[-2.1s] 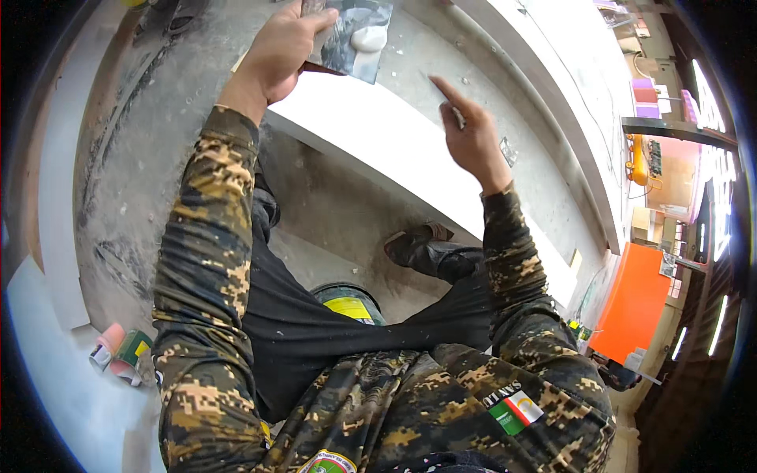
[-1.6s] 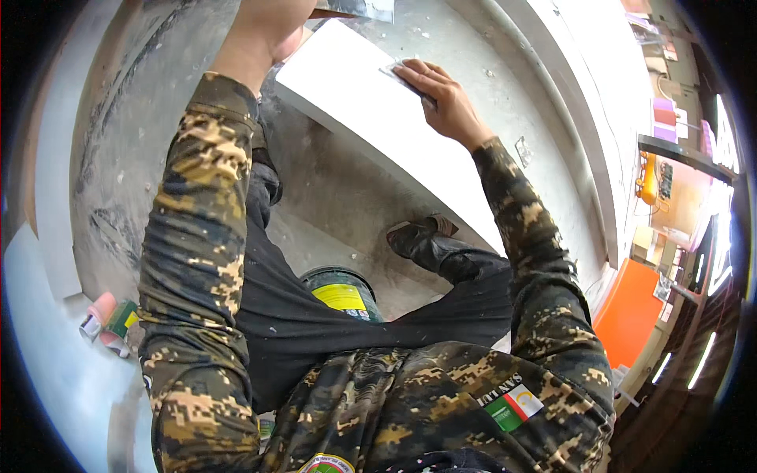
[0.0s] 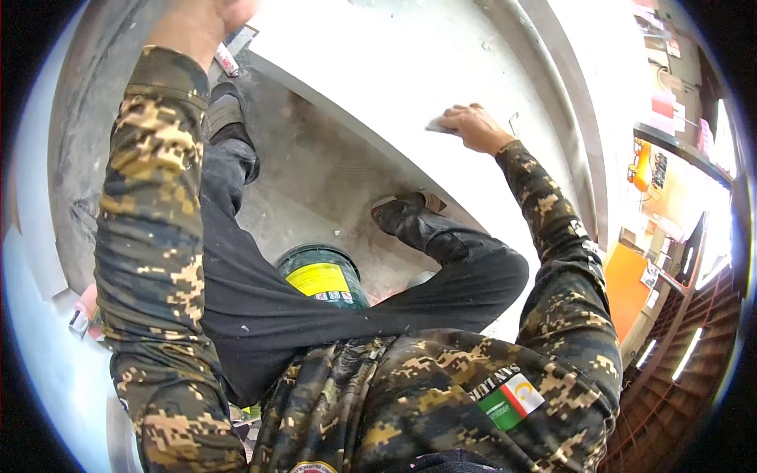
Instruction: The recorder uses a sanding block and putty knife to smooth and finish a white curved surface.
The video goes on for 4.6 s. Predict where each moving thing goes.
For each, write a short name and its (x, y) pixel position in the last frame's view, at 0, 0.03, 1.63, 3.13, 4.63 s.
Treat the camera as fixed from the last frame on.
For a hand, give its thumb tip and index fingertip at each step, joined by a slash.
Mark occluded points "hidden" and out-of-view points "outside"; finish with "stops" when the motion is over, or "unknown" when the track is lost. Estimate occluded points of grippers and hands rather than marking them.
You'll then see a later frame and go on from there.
thin dark metal putty spreader: (442, 124) (446, 128) (475, 131) (445, 133) (422, 123)
right hand: (454, 119)/(435, 116) (457, 123)/(437, 121) (491, 131)/(468, 123) (459, 135)/(436, 129) (441, 125)/(419, 116)

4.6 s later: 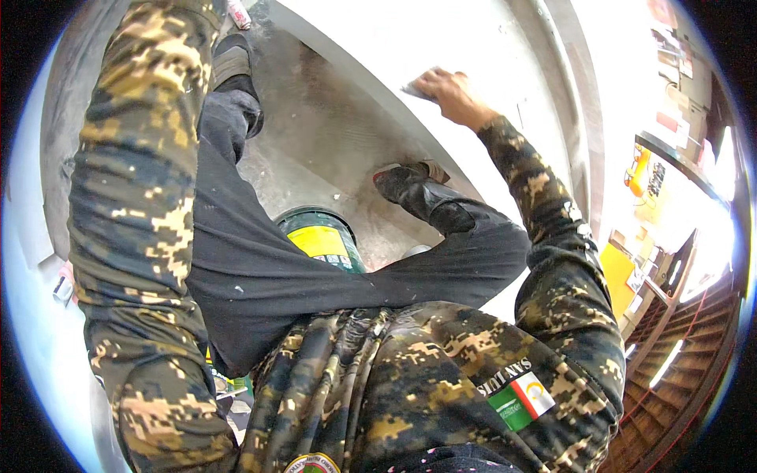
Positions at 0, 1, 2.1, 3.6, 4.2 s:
thin dark metal putty spreader: (419, 90) (413, 7) (451, 68) (465, 93) (530, 18)
right hand: (438, 93)/(415, 83) (432, 11)/outside (459, 72)/(440, 64) (483, 97)/(462, 88) (525, 23)/outside

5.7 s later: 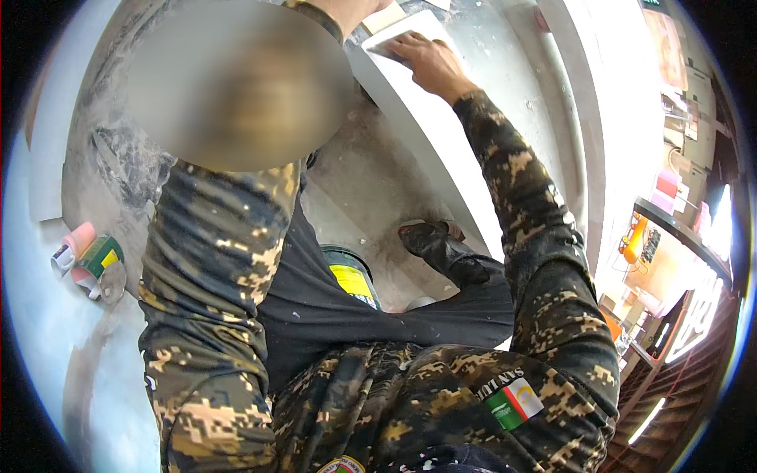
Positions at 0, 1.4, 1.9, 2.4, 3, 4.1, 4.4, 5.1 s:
thin dark metal putty spreader: (388, 48) (432, 107) (395, 85) (471, 202) (413, 47) (477, 182) (456, 99) (435, 33)
right hand: (414, 58)/(388, 43) (445, 115)/(424, 101) (419, 86)/(395, 84) (475, 207)/(465, 200) (432, 57)/(410, 39) (488, 187)/(469, 177) (466, 105)/(452, 84) (452, 38)/(433, 24)

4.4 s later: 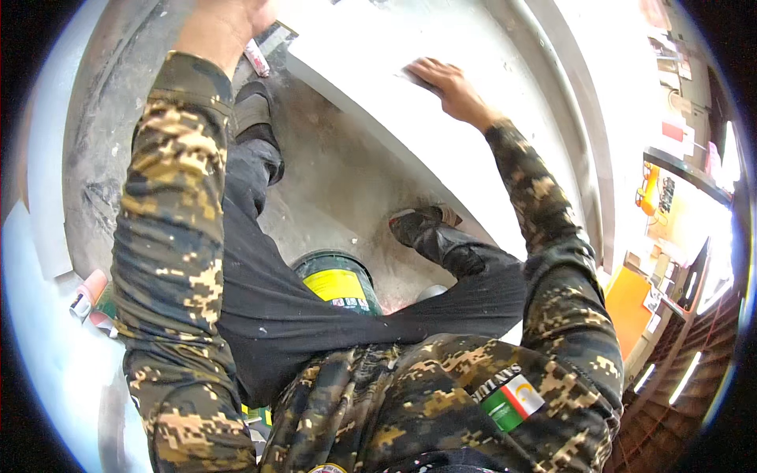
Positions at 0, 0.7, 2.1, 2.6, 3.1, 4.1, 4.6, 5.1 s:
wide metal scraper blade loaded with white putty: hidden hidden (410, 22) outside hidden hidden (397, 24) outside
thin dark metal putty spreader: (419, 78) (382, 17) (514, 116) (487, 39) (364, 15) (447, 134) (517, 134) (484, 62)
right hand: (430, 82)/(409, 64) (401, 17)/(377, 9) (519, 123)/(508, 91) (498, 58)/(484, 16) (392, 14)/(359, 6) (458, 135)/(441, 130) (516, 148)/(504, 114) (494, 72)/(475, 25)

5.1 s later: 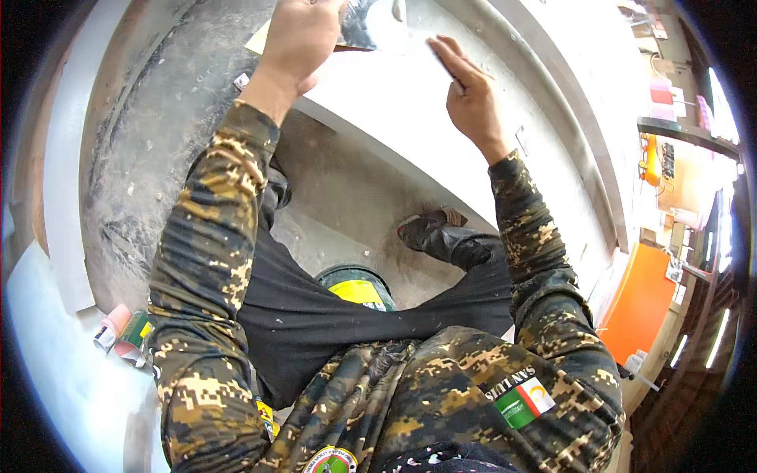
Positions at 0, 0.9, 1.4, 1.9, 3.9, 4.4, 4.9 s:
thin dark metal putty spreader: (446, 65) (320, 60) (368, 92) (452, 183) (480, 198) (352, 61) (370, 38)
right hand: (458, 72)/(429, 35) (337, 55)/(315, 55) (377, 86)/(366, 86) (463, 185)/(449, 181) (489, 197)/(475, 190) (367, 64)/(344, 52) (389, 36)/(366, 30)

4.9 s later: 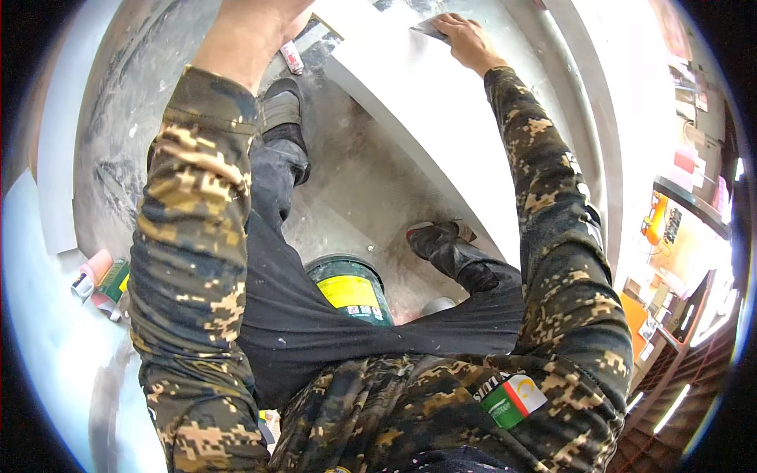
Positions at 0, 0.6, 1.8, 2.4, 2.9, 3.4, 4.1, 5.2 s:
wide metal scraper blade loaded with white putty: hidden hidden outside (456, 56) (443, 73) (389, 62) (374, 36) (372, 70)
thin dark metal putty spreader: (431, 28) (418, 38) (491, 172) (450, 124) (419, 110) (458, 111) (392, 131) (372, 119)
left hand: outside outside outside (459, 43)/(479, 27) (433, 73)/(445, 60) (391, 50)/(403, 35) (369, 40)/(363, 16) (365, 64)/(360, 44)
right hand: (452, 33)/(430, 18) (443, 42)/(420, 34) (480, 190)/(507, 157) (439, 149)/(466, 120) (405, 134)/(419, 101) (470, 126)/(463, 95) (383, 143)/(393, 117) (355, 146)/(363, 114)

